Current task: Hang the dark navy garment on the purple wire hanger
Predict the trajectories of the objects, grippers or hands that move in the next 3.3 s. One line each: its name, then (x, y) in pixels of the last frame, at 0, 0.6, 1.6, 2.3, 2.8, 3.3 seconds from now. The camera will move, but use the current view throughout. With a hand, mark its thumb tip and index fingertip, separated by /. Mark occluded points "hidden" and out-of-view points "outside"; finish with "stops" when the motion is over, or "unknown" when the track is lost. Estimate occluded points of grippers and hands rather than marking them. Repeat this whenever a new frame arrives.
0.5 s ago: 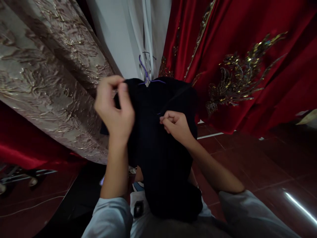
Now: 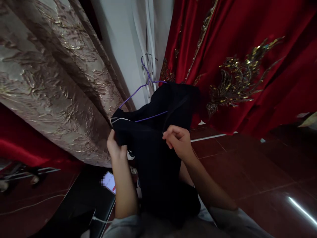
dark navy garment: (161, 152) (157, 174) (168, 176) (177, 175) (157, 162) (164, 161)
purple wire hanger: (148, 96) (144, 96) (144, 96) (144, 96) (144, 96) (156, 97)
left hand: (117, 131)/(120, 131) (150, 151)/(154, 151) unknown
right hand: (163, 132)/(166, 140) (166, 144)/(161, 139) (166, 134)/(170, 134) (173, 119)/(174, 121) (150, 111)/(152, 115) (166, 114)/(174, 118)

